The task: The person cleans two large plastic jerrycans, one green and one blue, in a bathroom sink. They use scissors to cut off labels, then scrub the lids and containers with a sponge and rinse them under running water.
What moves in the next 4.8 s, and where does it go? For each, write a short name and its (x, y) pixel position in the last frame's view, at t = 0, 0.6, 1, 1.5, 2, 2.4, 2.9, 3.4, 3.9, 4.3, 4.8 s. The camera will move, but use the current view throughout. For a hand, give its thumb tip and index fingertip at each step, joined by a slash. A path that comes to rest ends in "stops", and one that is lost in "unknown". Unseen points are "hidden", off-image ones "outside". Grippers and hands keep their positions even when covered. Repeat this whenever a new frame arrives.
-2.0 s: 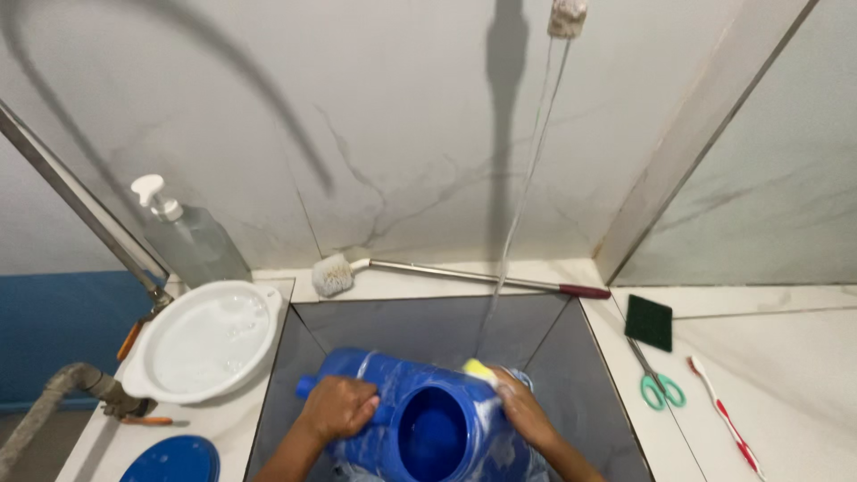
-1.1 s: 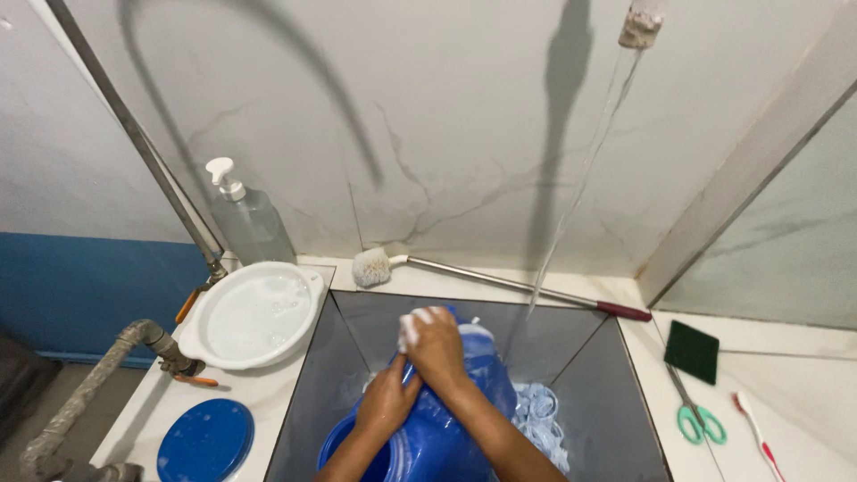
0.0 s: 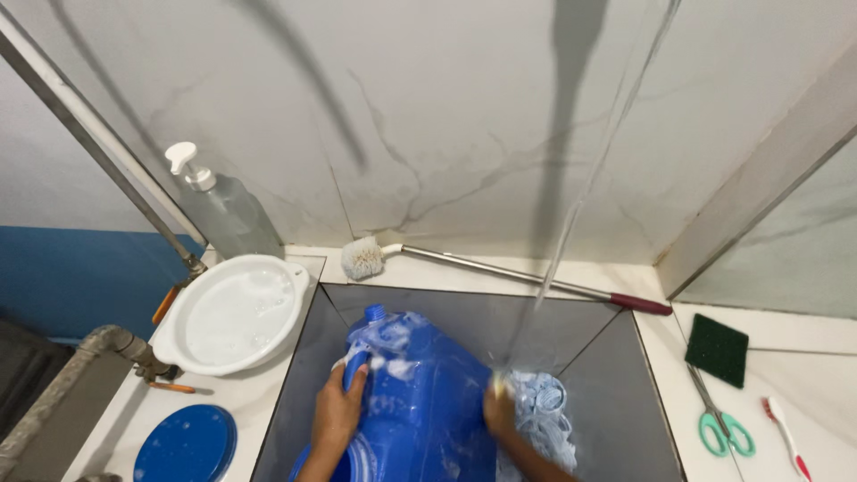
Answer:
blue plastic jerrycan: (412, 402) (424, 414) (423, 415) (489, 408) (488, 415) (494, 439) (479, 420) (465, 415) (392, 407) stops
yellow and green sponge: (499, 384) (470, 386) (441, 387) (555, 350) (537, 352) (551, 333) (567, 310) (430, 412) (418, 469) (475, 399) (480, 364)
left hand: (363, 365)/(349, 363) (415, 351)/(401, 332) (405, 337)/(383, 329) (494, 366)/(471, 361) (493, 375)/(477, 361) (507, 405)/(476, 387) (480, 373)/(454, 373) (452, 359)/(430, 351) (329, 364)/(329, 392) (325, 370)/(319, 396) (322, 367)/(310, 385)
right hand: (481, 373)/(480, 373) (415, 397)/(409, 375) (452, 414)/(434, 368) (552, 365)/(566, 345) (549, 363)/(545, 354) (493, 341)/(501, 338) (575, 322)/(563, 308) (438, 432)/(434, 407) (421, 447)/(422, 435) (461, 396)/(475, 381) (467, 365)/(479, 359)

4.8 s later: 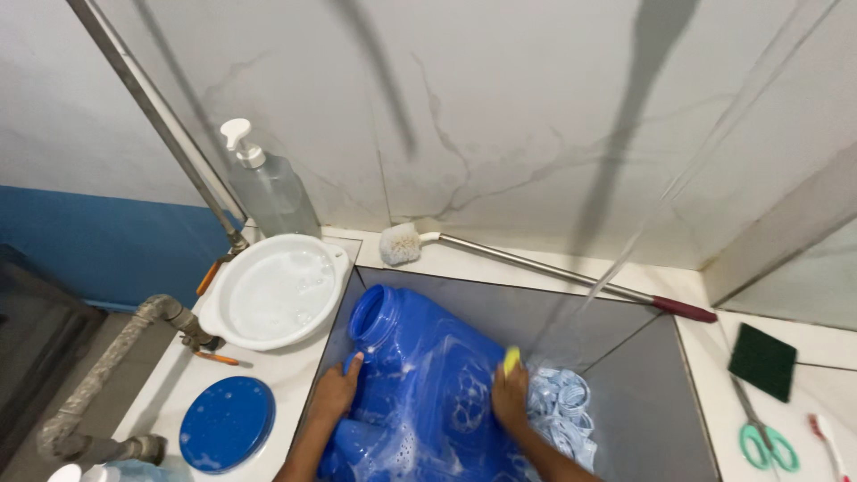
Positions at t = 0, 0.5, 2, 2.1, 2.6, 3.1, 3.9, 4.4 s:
blue plastic jerrycan: (422, 395) (461, 431) (485, 389) (500, 402) (527, 424) (517, 428) (522, 387) (505, 410)
yellow and green sponge: (512, 361) (546, 362) (535, 356) (542, 359) (568, 332) (479, 311) (344, 280) (409, 370)
left hand: (360, 352)/(345, 368) (413, 403)/(403, 415) (462, 323)/(441, 294) (481, 319)/(468, 294) (543, 390)/(523, 372) (506, 386)/(499, 362) (504, 379)/(491, 361) (522, 359)/(498, 341)
right hand: (499, 362)/(511, 357) (559, 367)/(548, 364) (539, 406)/(541, 373) (559, 405)/(551, 362) (571, 353)/(591, 337) (521, 340)/(535, 362) (338, 288)/(344, 293) (594, 304)/(577, 317)

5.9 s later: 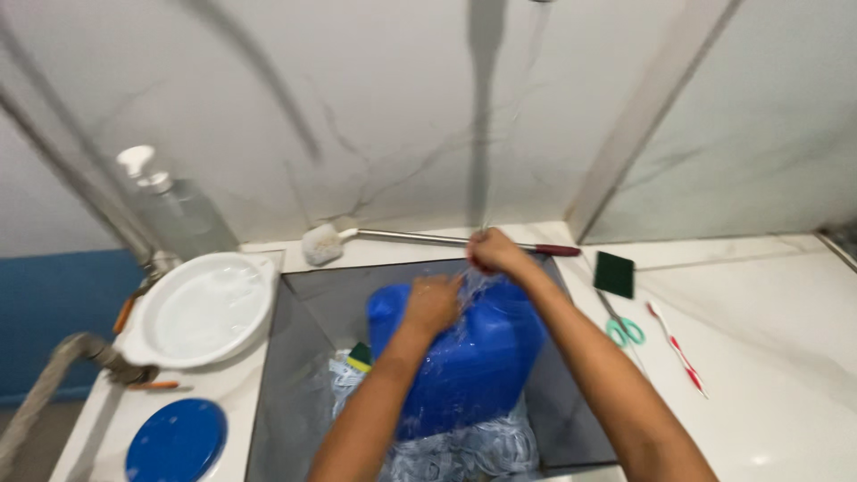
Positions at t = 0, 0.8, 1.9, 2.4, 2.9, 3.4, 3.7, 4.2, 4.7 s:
blue plastic jerrycan: (462, 355) (421, 383) (310, 359) (294, 370) (294, 376) (286, 370) (293, 368) (304, 367) (327, 377)
scissors with mint-green handles: (620, 324) (620, 324) (547, 339) (530, 345) (512, 348) (512, 368) (528, 368) (525, 360) (471, 316)
left hand: (461, 299)/(453, 288) (379, 373)/(376, 358) (174, 334)/(153, 332) (130, 334)/(120, 340) (127, 338)/(120, 342) (104, 355)/(98, 348) (116, 357)/(108, 357) (135, 364)/(120, 356) (181, 380)/(164, 372)
right hand: (473, 248)/(473, 258) (667, 345)/(677, 343) (548, 347)/(545, 335) (546, 359)/(535, 332) (523, 343)/(509, 334) (521, 383)/(534, 370) (537, 384)/(545, 362) (512, 362)/(520, 355) (461, 324)/(467, 320)

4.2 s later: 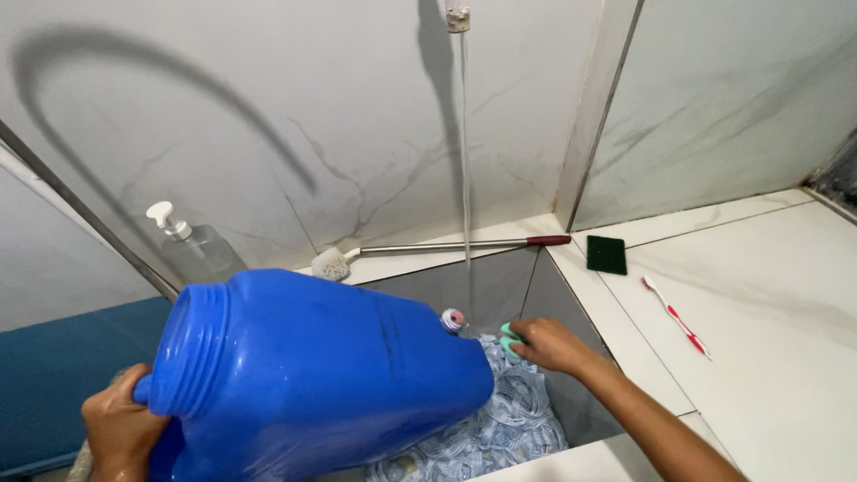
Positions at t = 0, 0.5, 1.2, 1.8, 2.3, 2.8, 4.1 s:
blue plastic jerrycan: (315, 372) (334, 377) (345, 393) (320, 408) (373, 385) (381, 370) (466, 358)
scissors with mint-green handles: (508, 340) (461, 309) (465, 310) (576, 318) (628, 337) (628, 337) hidden
left hand: (167, 379)/(154, 373) (207, 388)/(192, 382) (251, 408)/(239, 402) (177, 458)/(168, 429) (288, 393)/(275, 391) (345, 344)/(329, 373) (466, 302)/(453, 296)
right hand: (504, 349)/(512, 342) (458, 321)/(464, 318) (464, 319)/(468, 326) (574, 317)/(599, 308) (454, 330)/(447, 319) (446, 312)/(445, 318) (461, 242)/(456, 251)

